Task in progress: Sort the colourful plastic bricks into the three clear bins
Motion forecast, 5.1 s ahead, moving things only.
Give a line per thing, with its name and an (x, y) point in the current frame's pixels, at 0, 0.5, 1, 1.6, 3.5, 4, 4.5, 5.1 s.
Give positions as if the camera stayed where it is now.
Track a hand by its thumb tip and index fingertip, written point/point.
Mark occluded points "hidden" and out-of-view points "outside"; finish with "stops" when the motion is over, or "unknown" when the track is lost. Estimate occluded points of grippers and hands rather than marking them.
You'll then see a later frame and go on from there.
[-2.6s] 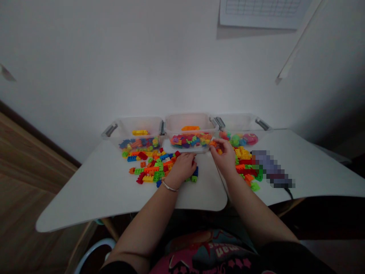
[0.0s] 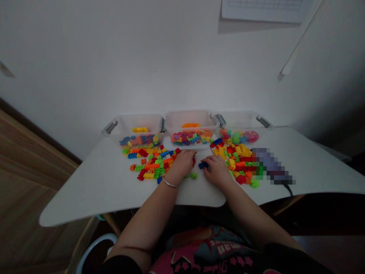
blue brick: (202, 165) (206, 156) (218, 119) (203, 118) hidden hidden hidden hidden
pile of colourful bricks: (155, 164) (155, 164) (155, 164) (155, 164) (164, 166) stops
left hand: (191, 158)/(197, 153) (193, 158)/(197, 154) (194, 159)/(196, 154) (195, 159)/(196, 154) (146, 153)/(137, 149) (154, 158)/(143, 153) (147, 152)/(134, 148) (138, 152)/(126, 149)
right hand: (205, 167)/(200, 162) (206, 160)/(206, 155) (216, 124)/(220, 120) (204, 121)/(204, 118) (182, 183)/(178, 167) (181, 185)/(176, 171) stops

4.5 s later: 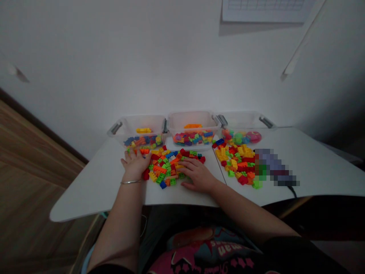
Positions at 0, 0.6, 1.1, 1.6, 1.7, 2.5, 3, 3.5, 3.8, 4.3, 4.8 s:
pile of colourful bricks: (165, 165) (166, 165) (166, 166) (173, 164) (174, 164) (180, 162) (186, 161) (190, 159) (190, 159) (193, 159) (196, 160)
left hand: (150, 152)/(137, 148) (141, 152)/(130, 149) (151, 154)/(146, 149) (162, 157)/(157, 150) (163, 157)/(157, 151) (155, 152)/(152, 148) (165, 157)/(158, 150) (170, 159)/(163, 150) (163, 154)/(156, 148) (162, 152)/(159, 148) (169, 152)/(165, 146)
right hand: (182, 184)/(176, 171) (182, 183)/(176, 171) (179, 186)/(173, 173) (171, 191)/(165, 177) (172, 189)/(166, 178) (161, 195)/(160, 184) (175, 180)/(173, 178) (184, 175)/(183, 173) (183, 175)/(181, 172) (173, 186)/(171, 181) (179, 181)/(175, 175)

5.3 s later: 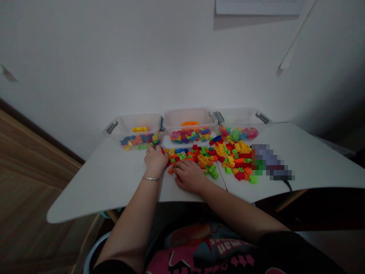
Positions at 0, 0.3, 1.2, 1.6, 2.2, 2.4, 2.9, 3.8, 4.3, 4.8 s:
pile of colourful bricks: (193, 158) (193, 158) (191, 157) (193, 158) (183, 165) stops
small red brick: hidden hidden hidden (174, 170) (195, 137) (207, 113) (205, 116) hidden hidden hidden
small orange brick: hidden hidden hidden hidden hidden hidden hidden hidden (198, 152) (207, 131)
right hand: (176, 179)/(173, 172) (176, 180)/(176, 172) (177, 174)/(177, 168) (174, 171)/(172, 167) (193, 140)/(196, 137) (204, 116)/(206, 111) (201, 119)/(201, 116) (196, 156)/(195, 148) (198, 154)/(197, 152) (206, 134)/(210, 131)

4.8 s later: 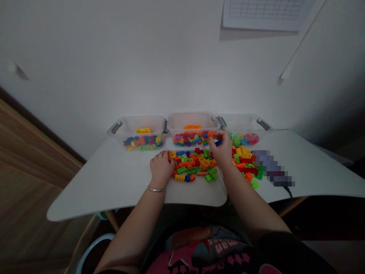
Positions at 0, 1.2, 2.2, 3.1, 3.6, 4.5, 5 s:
long red brick: (198, 151) (198, 151) (198, 152) (187, 155) (193, 151) (195, 123) hidden
left hand: (170, 158)/(168, 153) (171, 158)/(169, 153) (171, 158)/(169, 153) (184, 160)/(183, 153) (180, 160)/(180, 155) stops
right hand: (210, 137)/(214, 135) (201, 126)/(202, 119) (197, 154)/(197, 151) (190, 159)/(190, 158) (194, 154)/(196, 153) (196, 124)/(198, 123) (196, 139)/(195, 135)

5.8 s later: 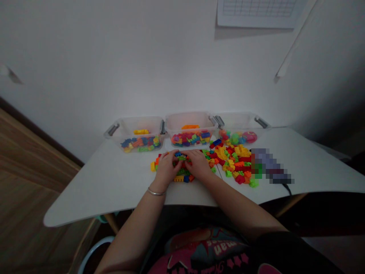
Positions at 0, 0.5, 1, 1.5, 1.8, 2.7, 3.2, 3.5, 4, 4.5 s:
small green brick: (182, 158) (190, 154) (204, 130) (188, 117) hidden hidden hidden hidden hidden hidden
right hand: (186, 161)/(180, 153) (187, 159)/(185, 154) (202, 133)/(206, 130) (187, 118)/(189, 117) (183, 123)/(187, 120) (209, 155)/(208, 153) (207, 155)/(206, 151) (207, 155)/(205, 153) (205, 154)/(206, 153) (209, 150)/(210, 149)

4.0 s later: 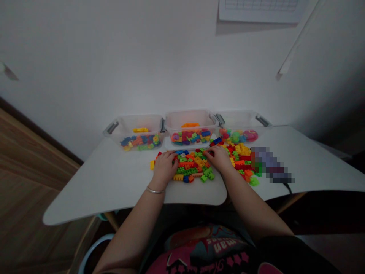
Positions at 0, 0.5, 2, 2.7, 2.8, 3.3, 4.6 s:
light green brick: hidden hidden hidden (209, 151) (209, 151) (208, 146) (166, 147)
left hand: (177, 160)/(178, 155) (176, 160)/(178, 155) (176, 160)/(178, 155) (176, 160)/(178, 155) (176, 160)/(178, 155) (176, 160)/(179, 155) (165, 149)/(166, 145)
right hand: (205, 153)/(206, 152) (209, 149)/(211, 147) (206, 122)/(205, 117) (207, 151)/(208, 149) (207, 152)/(208, 149) (207, 148)/(207, 144) (188, 164)/(186, 164)

